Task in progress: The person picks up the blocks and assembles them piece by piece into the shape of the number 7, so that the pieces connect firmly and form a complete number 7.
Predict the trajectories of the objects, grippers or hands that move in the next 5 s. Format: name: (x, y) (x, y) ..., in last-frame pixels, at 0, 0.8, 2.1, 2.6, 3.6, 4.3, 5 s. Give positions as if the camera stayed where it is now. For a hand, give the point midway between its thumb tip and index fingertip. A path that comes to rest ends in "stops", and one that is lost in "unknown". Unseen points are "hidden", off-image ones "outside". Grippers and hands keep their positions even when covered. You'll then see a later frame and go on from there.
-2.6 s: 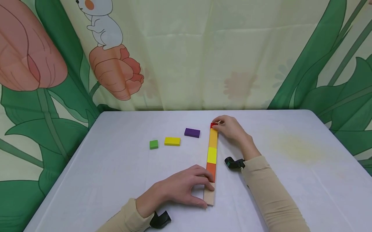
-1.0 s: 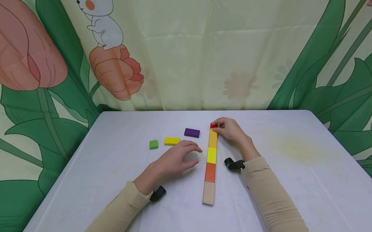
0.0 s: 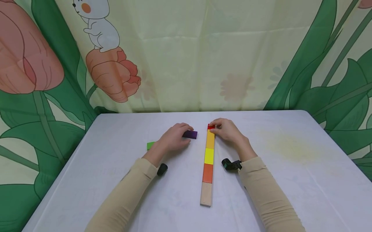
purple rectangular block: (190, 134) (194, 133) (201, 127) stops
left hand: (193, 136) (199, 134) (206, 128) unknown

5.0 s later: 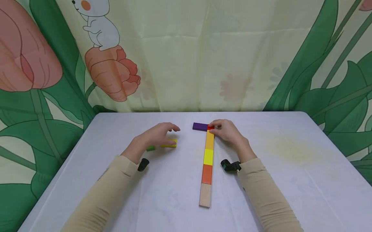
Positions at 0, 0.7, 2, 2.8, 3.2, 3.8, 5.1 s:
yellow rectangular block: (169, 143) (170, 143) (180, 130) (185, 126) (186, 125) stops
left hand: (180, 138) (175, 144) (184, 131) (189, 127) (190, 125) stops

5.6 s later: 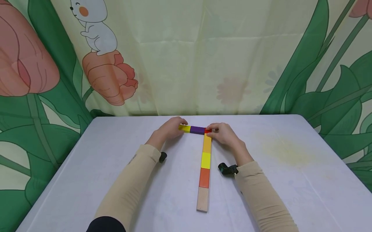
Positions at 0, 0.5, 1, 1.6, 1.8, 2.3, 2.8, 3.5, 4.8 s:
left hand: (187, 128) (187, 128) (186, 128) (187, 128) (187, 128) (187, 128) (187, 128) (180, 124) (155, 146)

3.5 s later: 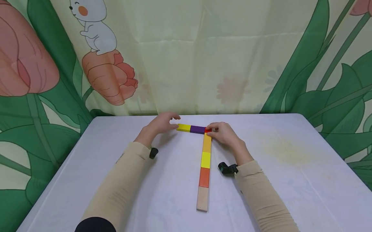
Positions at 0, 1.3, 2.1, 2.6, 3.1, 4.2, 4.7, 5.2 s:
small green block: hidden (148, 148) (147, 149) (148, 148) (154, 143) hidden (170, 129) (172, 127)
left hand: (180, 123) (155, 145) (151, 151) (151, 151) (158, 145) unknown

